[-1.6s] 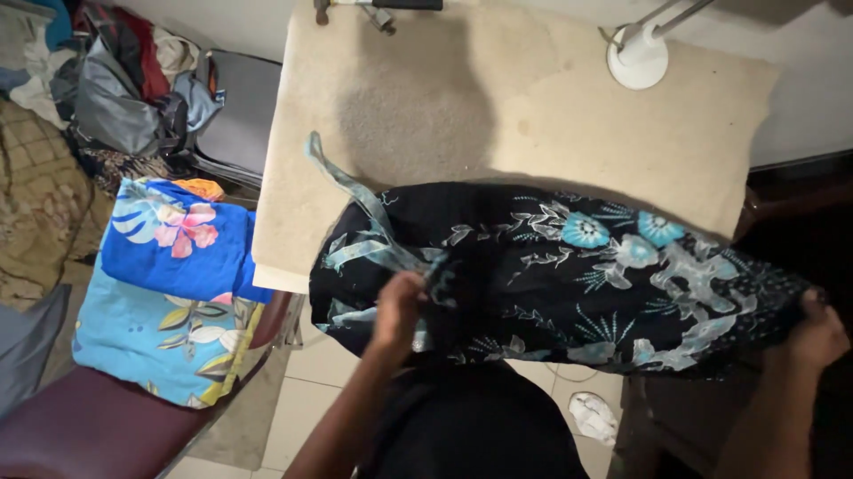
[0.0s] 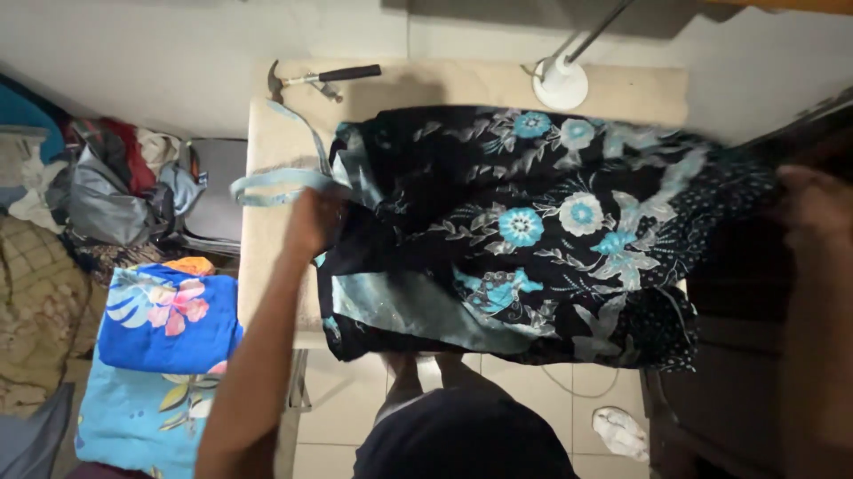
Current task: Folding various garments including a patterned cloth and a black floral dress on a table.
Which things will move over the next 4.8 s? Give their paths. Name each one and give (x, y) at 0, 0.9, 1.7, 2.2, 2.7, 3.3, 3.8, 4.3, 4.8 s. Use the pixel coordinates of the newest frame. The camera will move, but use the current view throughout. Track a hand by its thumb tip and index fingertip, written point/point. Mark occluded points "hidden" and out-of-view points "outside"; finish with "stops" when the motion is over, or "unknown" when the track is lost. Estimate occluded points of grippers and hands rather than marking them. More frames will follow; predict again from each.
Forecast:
black floral wrap garment: (513, 233) (512, 256) (493, 219) (473, 196) (486, 217) (489, 197) (486, 197) (484, 195) (490, 208)
left hand: (335, 193)/(331, 192) (317, 147)/(329, 146) (321, 198)/(320, 199) (210, 74)/(213, 76) (317, 171)/(319, 139) (337, 260)/(333, 227) (321, 214)/(333, 214) (303, 236)/(301, 218) (283, 244)/(285, 234)
right hand: (780, 172)/(785, 175) (767, 272)/(758, 258) (673, 272)/(668, 287) (772, 210)/(757, 211) (661, 218)/(665, 215) (505, 285)/(498, 282) (650, 167)/(647, 167) (602, 306)/(600, 282) (578, 320)/(561, 306)

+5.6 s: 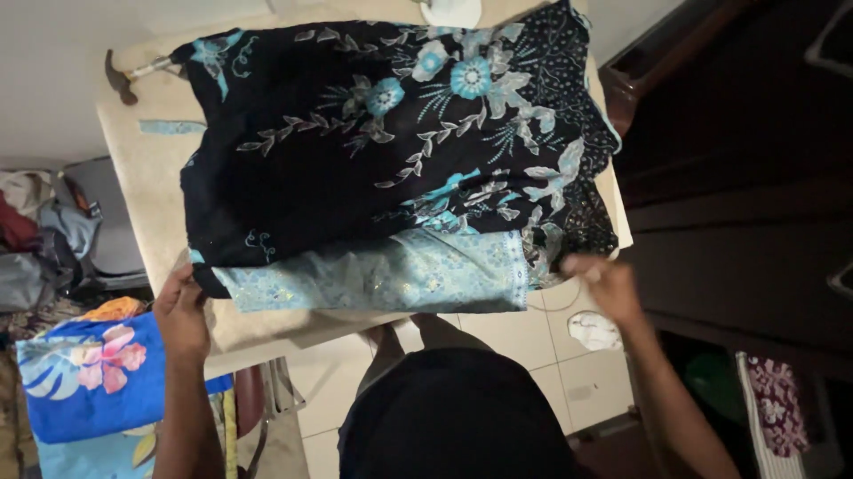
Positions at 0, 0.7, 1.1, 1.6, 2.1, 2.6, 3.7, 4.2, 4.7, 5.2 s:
left hand: (195, 282)/(196, 266) (170, 214)/(167, 204) (167, 204)/(164, 194) (159, 215)/(162, 199) (207, 263)/(205, 268) (213, 264)/(189, 225) (272, 249)/(274, 229) (267, 311)/(254, 300) (258, 263)/(256, 256) (296, 279)/(273, 276)
right hand: (569, 271)/(564, 267) (668, 38)/(665, 45) (651, 57)/(636, 75) (719, 84)/(723, 63) (654, 259)/(640, 258) (657, 217)/(653, 218) (735, 186)/(734, 169) (563, 261)/(557, 256) (546, 160)/(534, 168) (420, 301)/(414, 266)

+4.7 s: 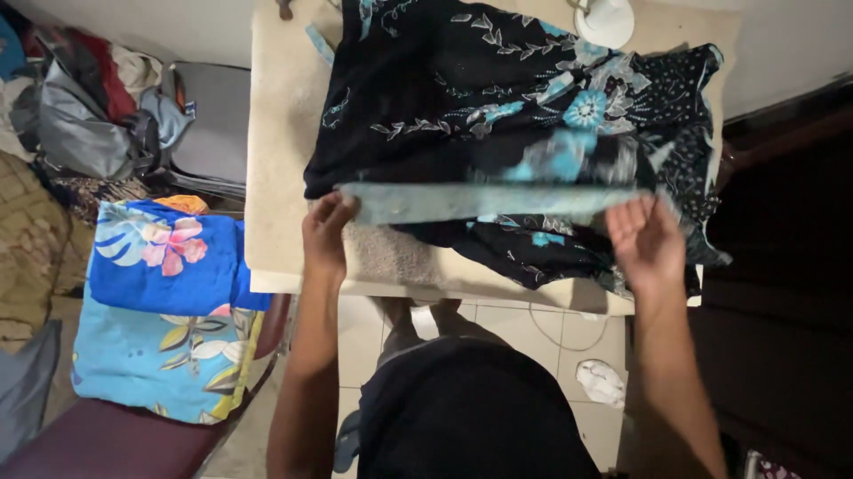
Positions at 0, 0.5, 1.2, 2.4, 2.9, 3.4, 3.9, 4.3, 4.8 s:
black floral wrap garment: (513, 146) (518, 160) (503, 160) (516, 167) (511, 169) (509, 162) (503, 172) (501, 167) (510, 166)
left hand: (351, 206)/(350, 199) (373, 234)/(351, 223) (343, 262)/(327, 256) (349, 262)/(336, 265) (353, 259)/(347, 262) (333, 217)/(340, 214) (392, 224)/(406, 212) (381, 227)/(389, 211) (332, 209)/(319, 201)
right hand: (655, 206)/(640, 210) (481, 296)/(486, 261) (499, 295)/(506, 269) (594, 293)/(613, 280) (645, 299)/(642, 298) (727, 258)/(714, 232) (655, 265)/(639, 244) (653, 258)/(637, 240) (686, 268)/(667, 253)

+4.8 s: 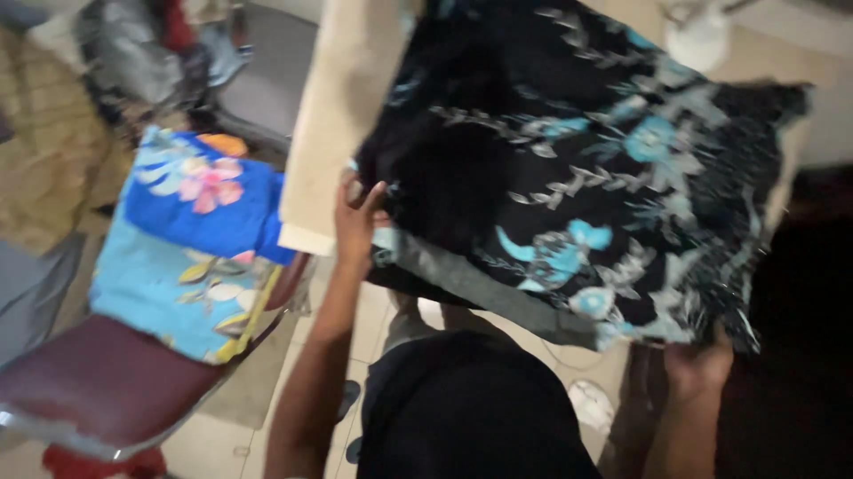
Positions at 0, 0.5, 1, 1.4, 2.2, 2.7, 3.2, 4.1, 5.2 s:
black floral wrap garment: (566, 180) (567, 171) (571, 181) (572, 181) (544, 167) (531, 180) (562, 217) (572, 221) (495, 215)
left hand: (376, 190)/(364, 179) (372, 186)/(349, 169) (389, 202)/(370, 200) (492, 270)/(485, 242) (438, 218)/(431, 218) (336, 206)/(336, 202) (323, 204)/(324, 198) (429, 31)/(419, 33) (382, 277)/(374, 278)
right hand: (726, 321)/(708, 300) (724, 340)/(717, 332) (739, 365)/(766, 371) (490, 202)/(508, 181) (456, 216)/(463, 186) (603, 186)/(613, 171) outside (835, 220)/outside unknown

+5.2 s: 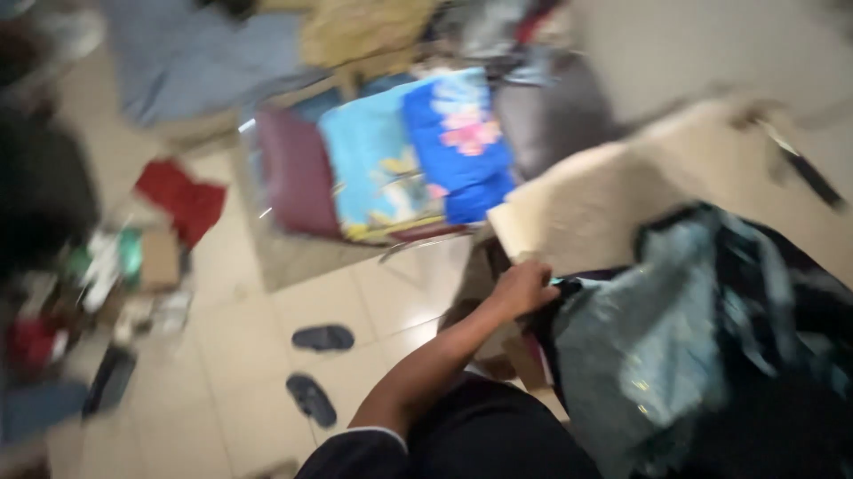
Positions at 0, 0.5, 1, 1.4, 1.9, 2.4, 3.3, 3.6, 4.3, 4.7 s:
black floral wrap garment: (706, 353) (669, 334) (663, 313) (679, 330) (742, 381) (780, 411) (835, 371) (807, 396) (772, 385) (765, 384)
left hand: (550, 292)/(540, 284) (517, 302)/(505, 289) (543, 306)/(523, 306) (609, 342)/(598, 342) (595, 318)/(581, 321) (707, 255)/(693, 240) (769, 126)/(774, 107) (590, 254)/(581, 236) (530, 253)/(528, 250) (539, 300)/(532, 299)

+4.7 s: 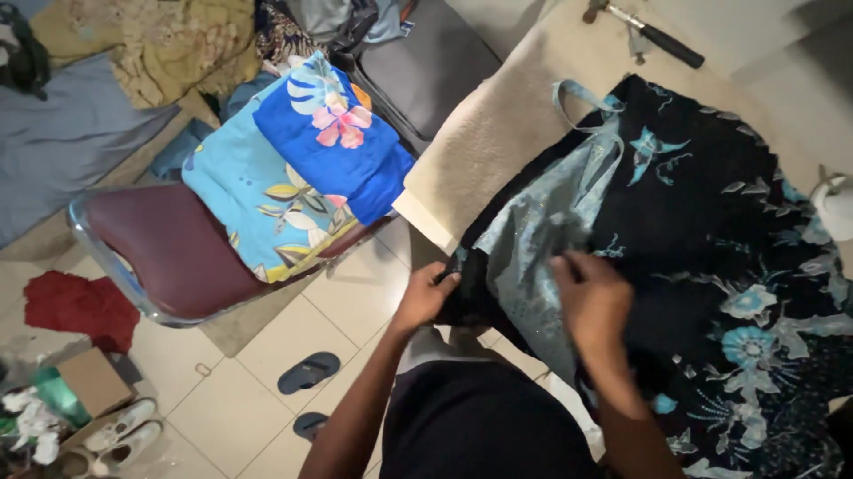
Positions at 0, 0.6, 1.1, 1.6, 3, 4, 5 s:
black floral wrap garment: (660, 279) (651, 277) (602, 256) (592, 257) (599, 257) (597, 279) (575, 264)
left hand: (458, 279)/(454, 280) (474, 299)/(457, 274) (456, 315)/(450, 287) (434, 303)/(434, 298) (441, 320)/(442, 311) (279, 439)/(283, 424) (451, 285)/(428, 262)
right hand: (551, 264)/(559, 263) (526, 246)/(523, 242) (591, 135)/(566, 125) (629, 85)/(610, 72) (569, 268)/(547, 265) (647, 154)/(692, 153) (679, 124)/(681, 116)

